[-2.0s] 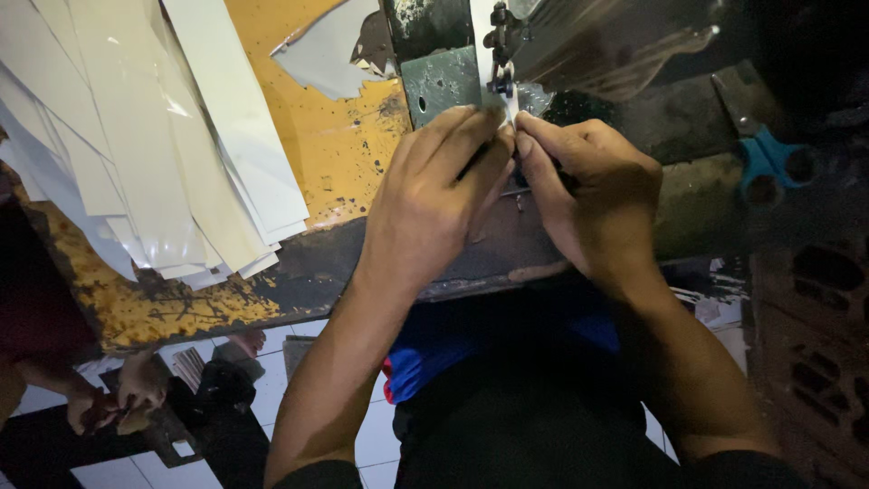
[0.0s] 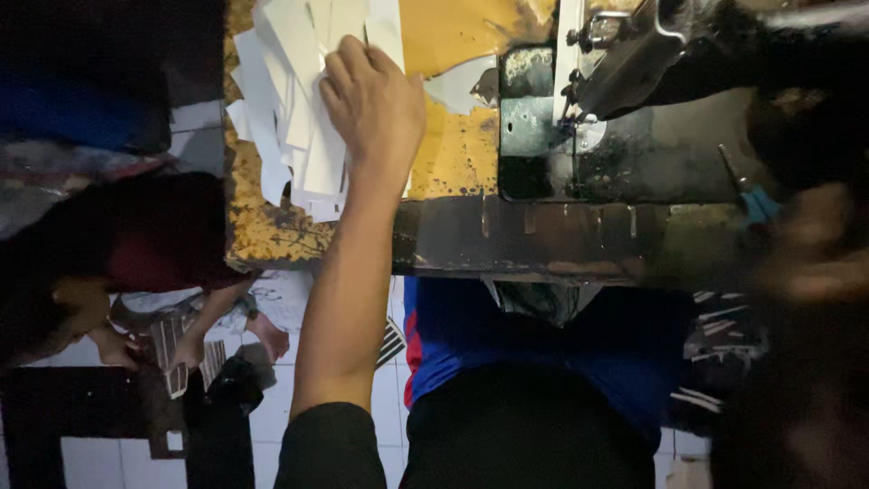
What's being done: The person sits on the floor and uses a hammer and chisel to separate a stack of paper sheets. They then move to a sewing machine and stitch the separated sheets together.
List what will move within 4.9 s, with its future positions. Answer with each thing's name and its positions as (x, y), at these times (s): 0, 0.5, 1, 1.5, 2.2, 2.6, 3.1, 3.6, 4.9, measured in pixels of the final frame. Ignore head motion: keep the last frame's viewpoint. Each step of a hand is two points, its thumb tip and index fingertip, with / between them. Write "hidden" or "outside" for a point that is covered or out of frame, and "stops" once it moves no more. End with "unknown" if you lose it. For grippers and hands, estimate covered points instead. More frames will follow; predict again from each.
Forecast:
white strip: (386, 48) (379, 84) (692, 330) (766, 302) (575, 217) (564, 214) (559, 213) (560, 207) (557, 194)
thin black cord: (573, 183) (573, 183) (573, 183) (573, 183) (574, 256) (552, 232) (547, 222) (553, 226) (542, 246)
left hand: (417, 74)/(372, 53) (397, 66)/(371, 35) (641, 363)/(618, 286) (572, 288)/(595, 283) (545, 413)/(562, 399) (510, 209)/(539, 182) (545, 170)/(553, 152) (553, 167)/(558, 148) (559, 155)/(582, 136)
right hand: (776, 213)/(815, 184) (712, 294)/(725, 282) (720, 302)/(717, 286) (769, 313)/(778, 307) (579, 191)/(595, 193) (570, 174)/(583, 180) (556, 183)/(582, 179) (566, 178)/(587, 164) (570, 181)/(579, 154)

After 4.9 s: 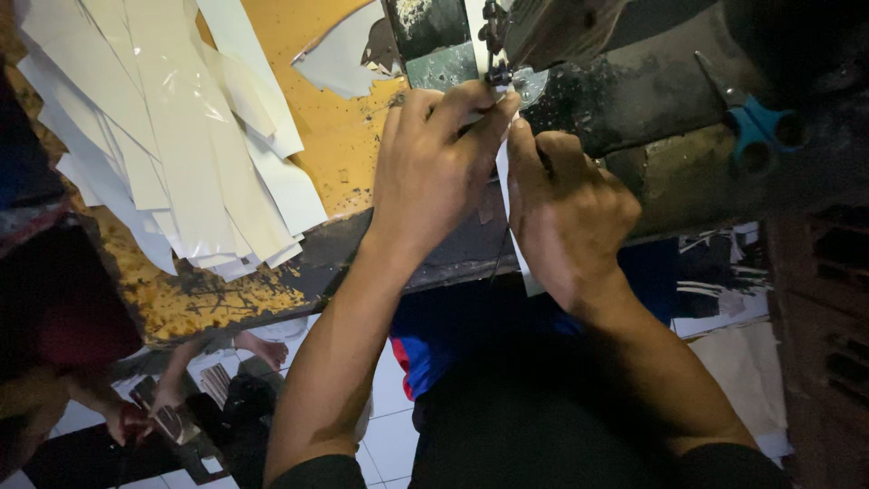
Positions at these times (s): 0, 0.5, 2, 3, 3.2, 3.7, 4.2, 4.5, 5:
white strip: (505, 179) (506, 181) (507, 177) (507, 165) (506, 164) (507, 153) (504, 132) (503, 114) (503, 104)
thin black cord: (504, 242) hidden hidden (520, 222) (520, 221) (524, 225) (526, 227) (529, 228) (534, 234)
left hand: (496, 130)/(518, 100) (496, 137)/(514, 92) (497, 137)/(504, 90) (501, 151)/(501, 130) (500, 148)/(499, 129) (502, 145)/(502, 124) (505, 143)/(502, 122) stops
right hand: (518, 159)/(520, 123) (515, 160)/(517, 125) (513, 145)/(518, 111) (513, 129)/(517, 107) (512, 129)/(517, 105) (514, 125)/(519, 105) stops

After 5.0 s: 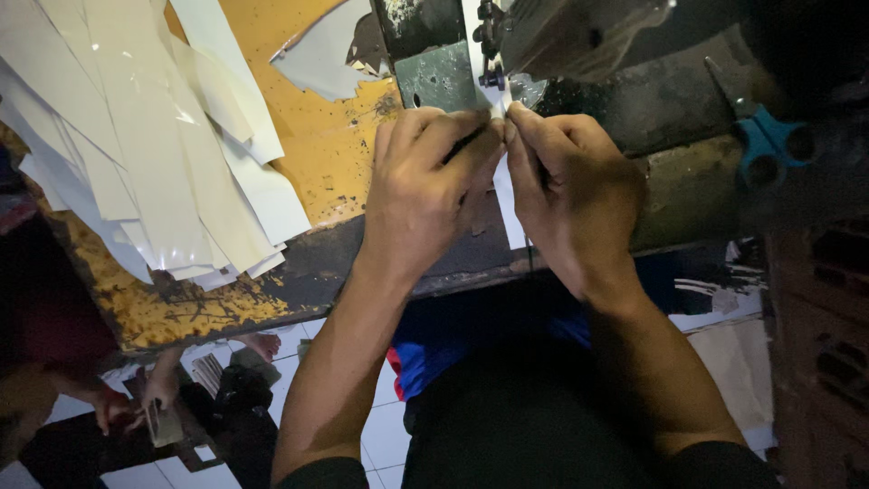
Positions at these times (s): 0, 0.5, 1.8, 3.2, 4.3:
white strip: (498, 114) (497, 105) (486, 70) (478, 31) (477, 31)
left hand: (503, 150)/(498, 130) (500, 151)/(499, 130) (498, 148)/(498, 125) (497, 149)/(496, 121) (464, 148)/(467, 115)
right hand: (507, 133)/(515, 109) (510, 134)/(517, 110) (510, 133)/(517, 110) (512, 132)/(516, 105) (530, 124)/(527, 103)

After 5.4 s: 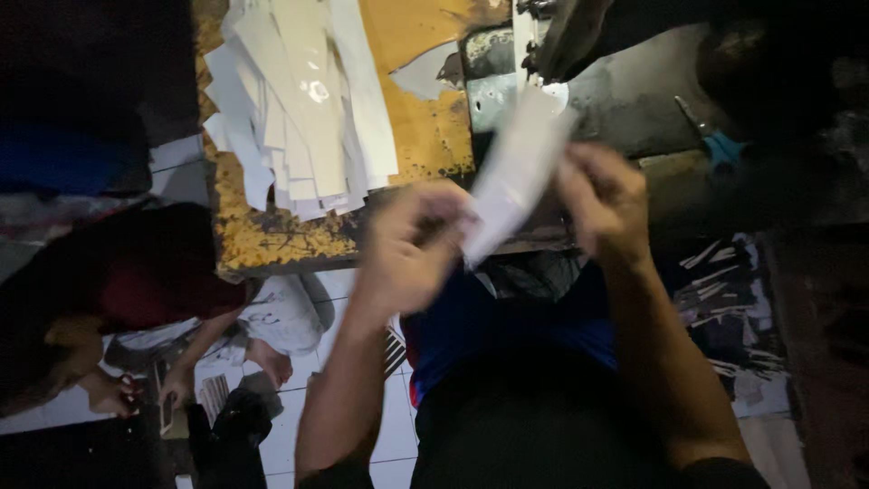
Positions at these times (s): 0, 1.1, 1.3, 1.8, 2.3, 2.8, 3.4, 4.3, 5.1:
white strip: (516, 174) (594, 212) (567, 210) (563, 212) (530, 189) (535, 185) (533, 176) (529, 165) (531, 166)
thin black cord: hidden (539, 150) (539, 150) (545, 158) (542, 169) (542, 131) (540, 126) hidden hidden
left hand: (466, 223)/(465, 204) (522, 206)/(526, 171) (520, 191)/(517, 171) (547, 193)/(535, 182) (524, 172)/(524, 159) (522, 147)/(523, 130) (524, 139)/(526, 119) (523, 142)/(549, 108) (528, 133)/(546, 108)
right hand: (566, 176)/(549, 163) (600, 181)/(616, 178) (575, 176)/(590, 173) (569, 177)/(581, 177) (551, 154)/(554, 155) (538, 150)/(554, 149) (540, 142)/(555, 137) (546, 170)/(545, 126) (542, 154)/(543, 125)

